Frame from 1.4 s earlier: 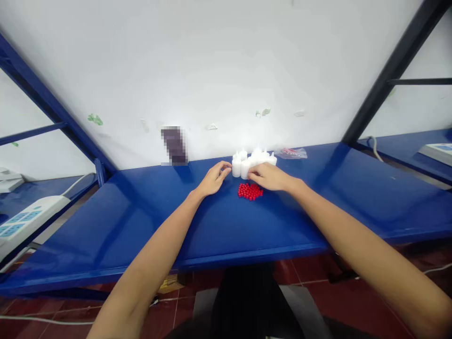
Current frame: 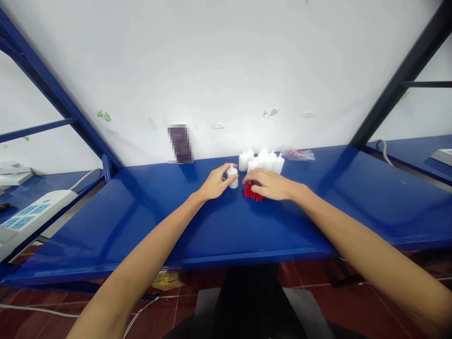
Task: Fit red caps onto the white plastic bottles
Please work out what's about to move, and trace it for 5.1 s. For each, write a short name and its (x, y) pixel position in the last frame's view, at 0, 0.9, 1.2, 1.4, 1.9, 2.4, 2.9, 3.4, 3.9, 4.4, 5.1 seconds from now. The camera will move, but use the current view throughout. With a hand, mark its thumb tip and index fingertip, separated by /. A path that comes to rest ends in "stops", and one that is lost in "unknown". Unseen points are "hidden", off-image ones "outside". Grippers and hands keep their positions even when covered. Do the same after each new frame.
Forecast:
white plastic bottle: (232, 177) (228, 181) (230, 182) (229, 182) (230, 182) (232, 178) (225, 180) (224, 183) (226, 188) (226, 183) (224, 176)
small red cap: hidden hidden (237, 176) (236, 179) (239, 180) (237, 176) (224, 173) hidden hidden hidden (223, 166)
left hand: (238, 176)/(238, 167) (236, 181)/(234, 184) (236, 183)/(237, 182) (234, 184)/(233, 184) (242, 180)/(232, 190) (230, 171)/(224, 178) (230, 181)/(225, 175) (227, 167)/(229, 189) (234, 178)/(232, 194) (236, 180)/(234, 185) (227, 175)/(221, 171)
right hand: (252, 187)/(244, 187) (244, 174)/(241, 174) (236, 179)/(234, 177) (236, 181)/(236, 182) (239, 186)/(239, 190) (234, 179)/(237, 179) (244, 186)/(248, 189) (235, 178)/(233, 180) (231, 184)/(229, 187) (230, 185)/(229, 186) (246, 178)/(249, 185)

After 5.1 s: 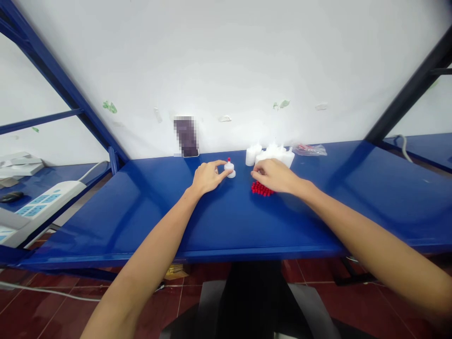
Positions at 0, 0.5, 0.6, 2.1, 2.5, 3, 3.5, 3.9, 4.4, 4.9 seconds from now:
white plastic bottle: (230, 169) (232, 170) (232, 170) (227, 175) (225, 174) (234, 183) (233, 184) (224, 174) (230, 166) (225, 171)
small red cap: (229, 159) (228, 162) (228, 162) (229, 175) (225, 167) (225, 166) (225, 166) (224, 166) (234, 158) (225, 160)
left hand: (233, 169)/(227, 164) (233, 171)/(227, 166) (233, 172)/(227, 166) (230, 166)/(220, 178) (217, 154)/(217, 169) (240, 172)/(242, 178) (241, 178)/(241, 175) (246, 180)/(245, 173) (234, 171)/(232, 161) (229, 170)/(224, 164)
right hand: (253, 172)/(256, 180) (252, 178)/(255, 184) (252, 177)/(255, 183) (246, 172)/(246, 174) (244, 171)/(243, 173) (242, 177)/(237, 179) (241, 179)/(237, 179) (242, 186)/(240, 185) (248, 167)/(252, 173) (251, 191)/(255, 186)

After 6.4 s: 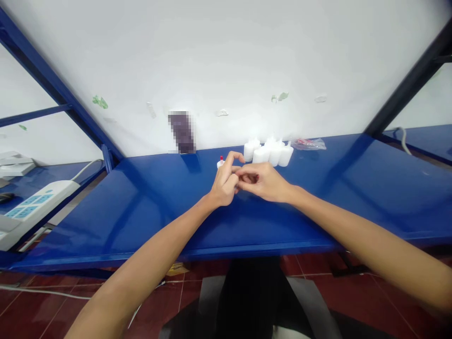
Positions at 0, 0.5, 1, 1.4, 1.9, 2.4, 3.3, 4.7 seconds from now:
white plastic bottle: (221, 166) (225, 157) (221, 165) (223, 174) (219, 161) (218, 161) (222, 164) (220, 159)
small red cap: (221, 157) (230, 146) (221, 152) (221, 152) (221, 152) hidden hidden (219, 146)
left hand: (239, 180)/(244, 165) (230, 162)/(230, 150) (225, 162)/(220, 155) (226, 166)/(228, 161) (237, 179)/(237, 164) (235, 175)/(236, 160) (223, 150)/(223, 156) (213, 152)/(215, 167)
right hand: (236, 183)/(238, 188) (242, 169)/(240, 160) (247, 184)/(248, 186) (240, 173)/(235, 172) (233, 184)/(233, 185) (237, 185)/(232, 176) (249, 162)/(247, 149) (259, 171)/(258, 172)

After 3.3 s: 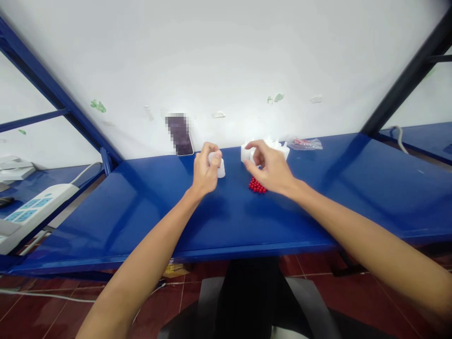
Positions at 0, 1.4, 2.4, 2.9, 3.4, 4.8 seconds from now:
white plastic bottle: (254, 157) (254, 157) (227, 173) (229, 176) (234, 178) (232, 181)
left hand: (220, 151)/(219, 157) (210, 153)/(212, 168) (238, 171)/(233, 178) (237, 174)/(234, 179) (236, 167)/(240, 184) (239, 165)/(237, 184)
right hand: (246, 163)/(244, 151) (256, 171)/(255, 172) (254, 173)/(251, 182) (256, 171)/(255, 180) (246, 168)/(247, 172) (234, 178)/(232, 170)

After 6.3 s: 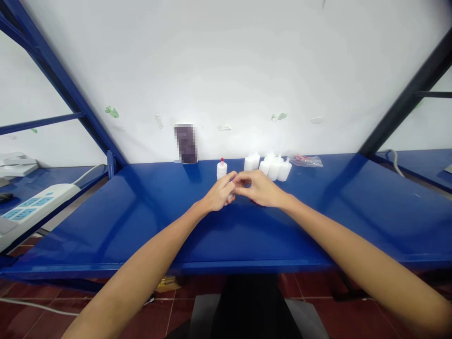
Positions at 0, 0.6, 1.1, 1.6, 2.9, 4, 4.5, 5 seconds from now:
white plastic bottle: (234, 183) (237, 179) (235, 184) (234, 183) (228, 191) (233, 179) (224, 192) (223, 187)
small red cap: (238, 170) (240, 167) (235, 174) (234, 175) (232, 183) (236, 166) (235, 165) (233, 163)
left hand: (238, 186)/(237, 187) (214, 167)/(220, 175) (235, 186)/(234, 199) (234, 187)/(229, 199) (231, 182)/(233, 189) (213, 164)/(220, 173) (230, 180)/(230, 180) (231, 180)/(226, 174)
right hand: (232, 189)/(234, 193) (239, 169)/(236, 167) (246, 176)/(244, 175) (254, 202)/(250, 196) (235, 188)/(232, 188) (240, 168)/(236, 167) (229, 187)/(230, 180) (225, 185)/(227, 189)

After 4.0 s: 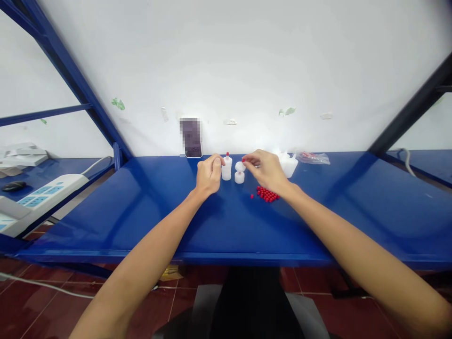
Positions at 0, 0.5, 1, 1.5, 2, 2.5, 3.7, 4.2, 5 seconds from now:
white plastic bottle: (239, 173) (230, 185) (230, 179) (237, 171) (237, 166) stops
white plastic bottle: (269, 164) (269, 164) (269, 164) (269, 164) (269, 164) (269, 164) (269, 164) (265, 166) (242, 188)
left hand: (218, 158)/(224, 168) (235, 175)/(234, 175) (237, 175)/(231, 168) (229, 166)/(232, 177) (233, 168)/(235, 181) (236, 183)/(241, 179) (240, 185)/(243, 179) (239, 182)/(242, 180) (246, 182)/(241, 185)
right hand: (245, 163)/(241, 162) (234, 182)/(235, 175) (230, 180)/(231, 183) (241, 159)/(239, 159) (254, 199)/(256, 197) (237, 189)/(237, 190) (257, 146)/(255, 145) (268, 159)/(268, 160) (258, 199)/(254, 188)

